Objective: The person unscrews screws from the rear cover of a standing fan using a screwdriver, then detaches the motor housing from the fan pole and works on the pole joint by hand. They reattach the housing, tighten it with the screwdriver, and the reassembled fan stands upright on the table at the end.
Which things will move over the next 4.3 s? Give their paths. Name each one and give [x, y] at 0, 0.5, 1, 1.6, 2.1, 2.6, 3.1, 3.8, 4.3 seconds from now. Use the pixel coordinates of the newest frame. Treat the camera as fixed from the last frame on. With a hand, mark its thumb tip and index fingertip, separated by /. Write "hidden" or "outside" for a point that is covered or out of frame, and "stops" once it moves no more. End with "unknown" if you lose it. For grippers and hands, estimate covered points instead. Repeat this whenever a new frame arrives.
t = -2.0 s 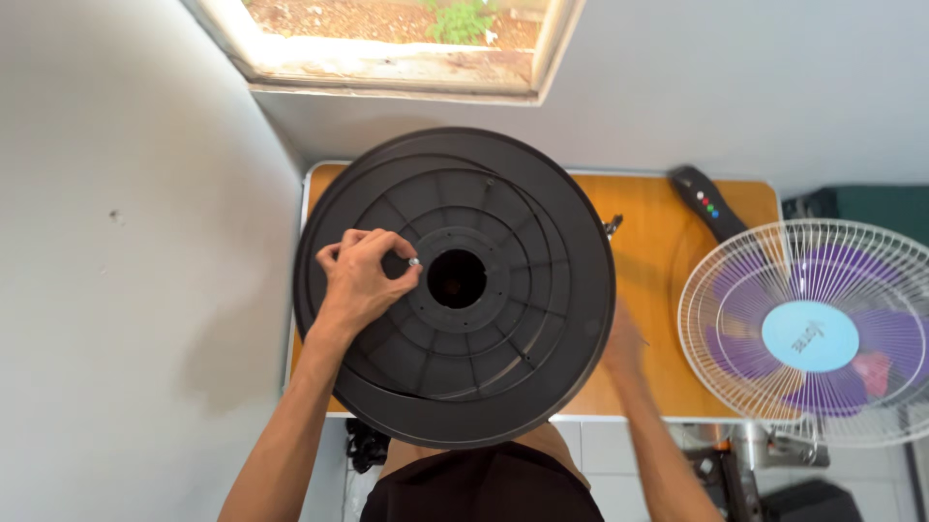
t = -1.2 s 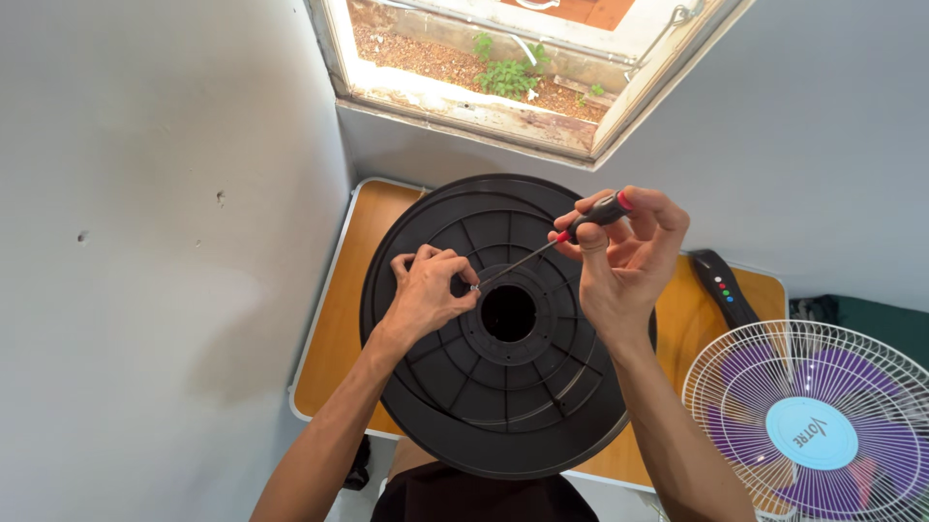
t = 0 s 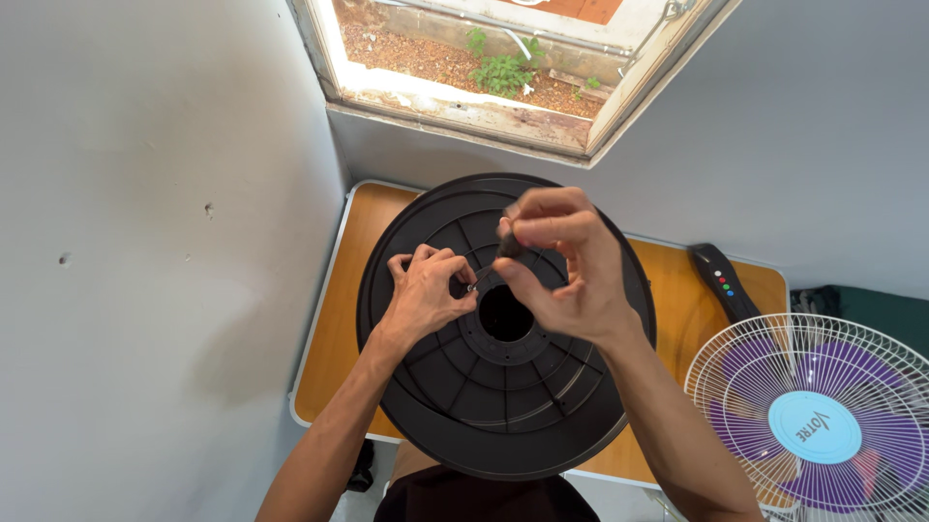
red and black screwdriver: [502, 258] [504, 261] [500, 266] [491, 272] [492, 263] [500, 263] [522, 251] [548, 252] [562, 266]
round black fan base: [505, 320] [508, 324] [509, 327] [508, 326] [505, 324] [508, 325] [520, 326] [533, 321] [549, 312]
left hand: [473, 300]/[466, 287] [475, 301]/[469, 289] [476, 304]/[470, 293] [475, 305]/[470, 294] [472, 301]/[467, 290] [476, 300]/[473, 285] [492, 299]/[486, 286] [534, 287]/[541, 248] [565, 286]/[569, 258]
right hand: [499, 266]/[527, 230] [511, 265]/[528, 236] [504, 278]/[515, 245] [495, 277]/[503, 255] [504, 270]/[513, 239] [479, 272]/[463, 256] [529, 252]/[528, 248] [555, 271]/[552, 242] [605, 274]/[605, 251]

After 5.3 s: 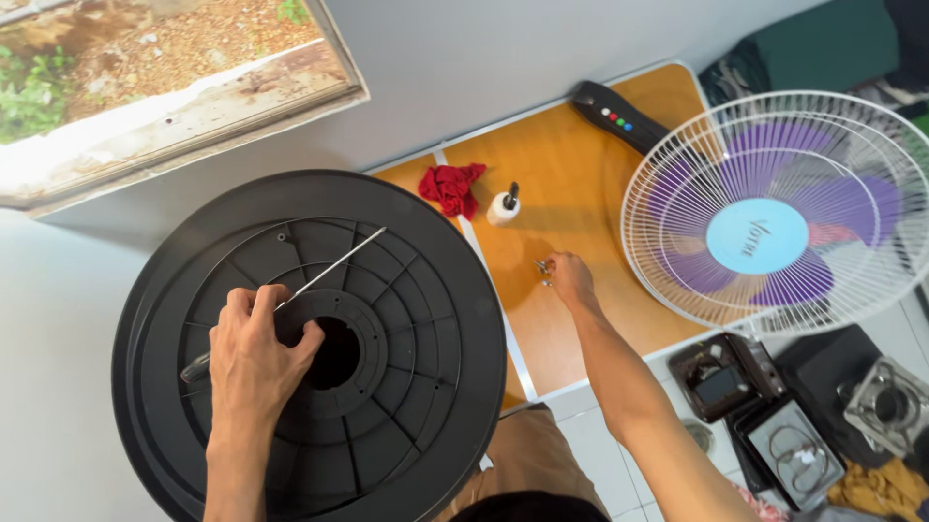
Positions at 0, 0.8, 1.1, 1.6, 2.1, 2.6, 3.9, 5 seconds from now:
red and black screwdriver: [283, 303] [264, 304] [224, 345] [161, 384] [177, 357] [217, 324] [173, 347] [139, 393]
round black fan base: [311, 355] [299, 358] [268, 407] [216, 450] [213, 428] [242, 386] [220, 419] [192, 457]
small silver screw: [543, 265] hidden hidden [307, 318] [320, 294] stops
left hand: [309, 323]/[284, 294] [293, 324]/[267, 297] [220, 353]/[221, 336] [156, 394]/[164, 377] [172, 366]/[175, 353] [216, 331]/[219, 319] [170, 356]/[175, 345] [172, 408]/[149, 382]
right hand: [546, 264]/[543, 260] [533, 240]/[533, 236] [338, 292]/[326, 287] [236, 384]/[222, 368] [514, 263]/[514, 255] [512, 300]/[523, 287] [336, 346]/[335, 336] [190, 401]/[182, 389]

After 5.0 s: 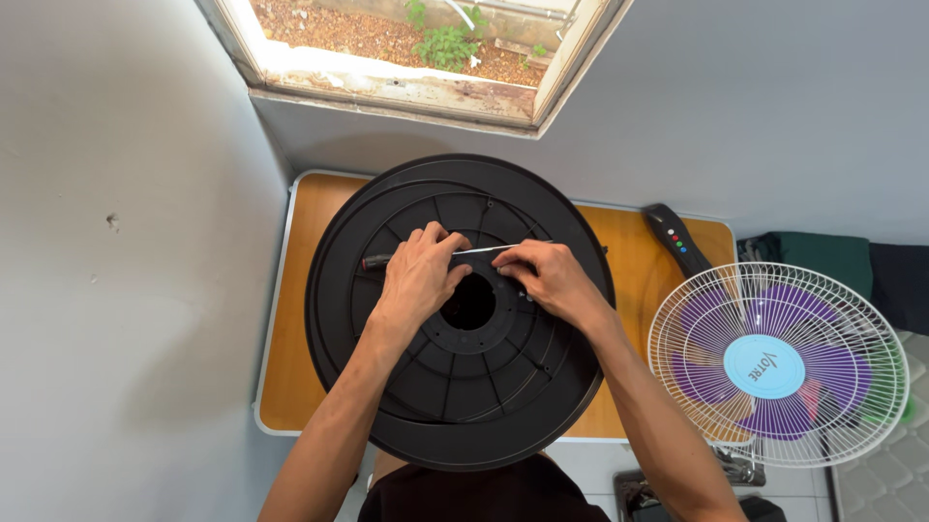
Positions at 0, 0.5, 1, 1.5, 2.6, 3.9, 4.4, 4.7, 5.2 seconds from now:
red and black screwdriver: [451, 252] [453, 253] [454, 251] [488, 212] [562, 192] [533, 213] [553, 204] [543, 208] [542, 208]
left hand: [466, 271]/[463, 249] [468, 270]/[465, 248] [462, 254]/[466, 246] [454, 250]/[443, 201] [495, 267]/[494, 251] [491, 268]/[491, 254] stops
right hand: [504, 269]/[497, 260] [500, 264]/[499, 256] [494, 249]/[487, 237] [531, 222]/[520, 216] [526, 218]/[526, 202] [511, 234]/[515, 231] [538, 214]/[563, 154] [563, 196]/[578, 154] [540, 203]/[571, 171]

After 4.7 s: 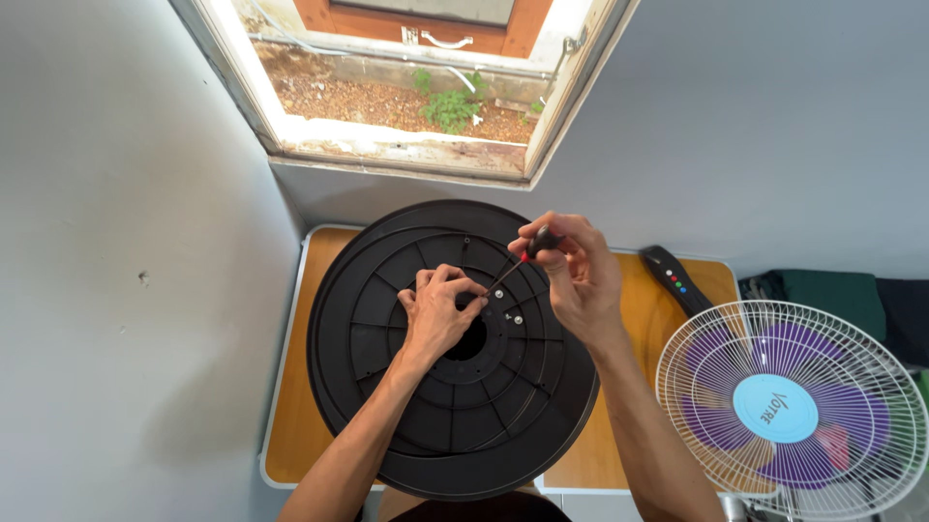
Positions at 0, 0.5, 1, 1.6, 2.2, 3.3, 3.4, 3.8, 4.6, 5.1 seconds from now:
red and black screwdriver: [521, 261] [518, 261] [520, 265] [516, 268] [518, 265] [445, 278] [444, 279] [436, 285] [426, 303] [428, 325]
round black fan base: [456, 344] [459, 346] [461, 347] [460, 348] [460, 349] [457, 350] [457, 351] [464, 352] [468, 354] [478, 359]
small silver screw: [483, 299] [488, 304] [493, 308] [495, 310] [499, 314] [471, 318] stops
left hand: [485, 306]/[482, 298] [484, 309]/[486, 299] [484, 306]/[486, 299] [481, 302]/[487, 300] [480, 303]/[487, 300] [472, 318]/[478, 298] [471, 317]/[483, 296] [469, 314]/[480, 293] [464, 316]/[464, 292] [469, 324]/[469, 302]
right hand: [539, 250]/[548, 212] [518, 256]/[542, 228] [518, 260]/[546, 232] [517, 263]/[539, 234] [525, 257]/[547, 229] [464, 271]/[456, 260] [505, 277]/[498, 270] [518, 312]/[513, 301] [513, 314]/[507, 303] [504, 312]/[500, 297]

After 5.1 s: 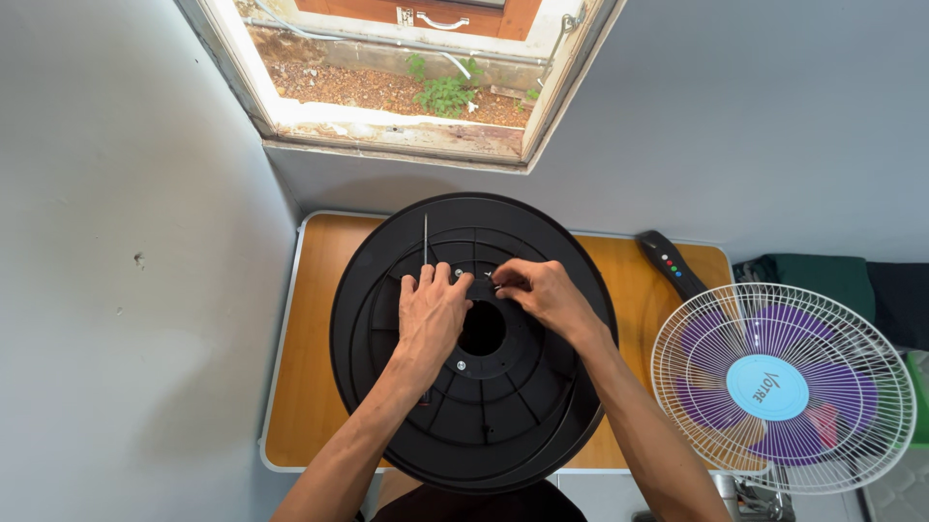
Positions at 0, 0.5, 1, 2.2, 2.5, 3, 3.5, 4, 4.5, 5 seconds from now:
red and black screwdriver: [425, 304] [425, 304] [423, 303] [418, 304] [419, 304] [412, 273] [504, 173] [534, 210] [529, 209] [504, 220]
left hand: [466, 304]/[466, 282] [466, 303]/[463, 281] [465, 303]/[463, 282] [462, 304]/[460, 278] [460, 300]/[460, 277] [442, 296]/[442, 271] [453, 292]/[448, 277] stops
right hand: [501, 292]/[497, 276] [503, 293]/[493, 275] [502, 293]/[487, 285] [492, 292]/[493, 285] [489, 272]/[488, 255] [422, 256]/[411, 257] [505, 224]/[501, 220] [495, 260]/[494, 257] [492, 257]/[490, 255] [488, 261]/[481, 258]

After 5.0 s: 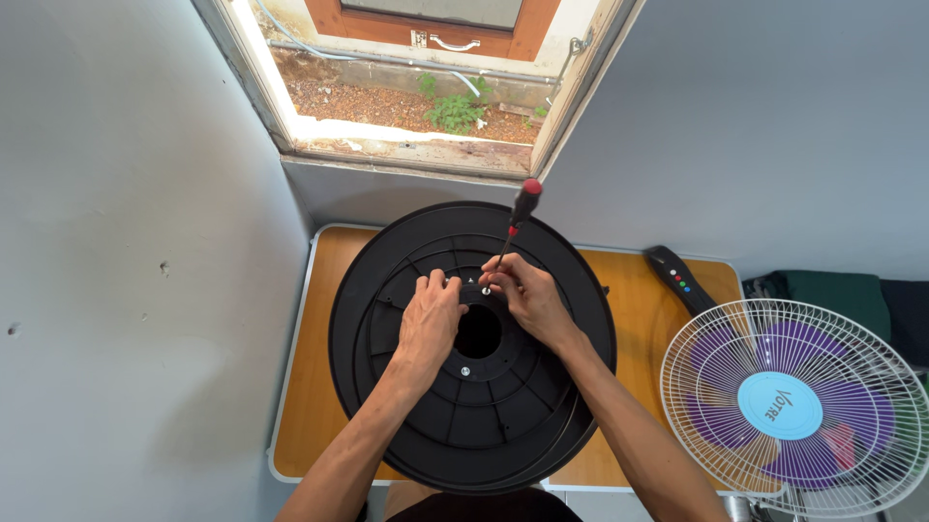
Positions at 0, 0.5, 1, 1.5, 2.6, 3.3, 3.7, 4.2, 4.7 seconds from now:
red and black screwdriver: [511, 235] [516, 247] [508, 235] [501, 232] [497, 245] [491, 243] [491, 249] [489, 250] [482, 244]
left hand: [463, 309]/[453, 291] [461, 309]/[450, 286] [491, 287]/[484, 285] [488, 284]/[484, 284] [480, 287]/[478, 279] [479, 290]/[479, 282] [480, 290]/[479, 285] [482, 295]/[483, 287] [473, 305]/[470, 298]
right hand: [495, 274]/[489, 272] [485, 279]/[491, 279] [483, 271]/[486, 259] [512, 213]/[512, 168] [499, 233]/[520, 210] [496, 234]/[503, 206] [492, 235]/[506, 205] [483, 251]/[477, 235] [501, 256]/[485, 242]

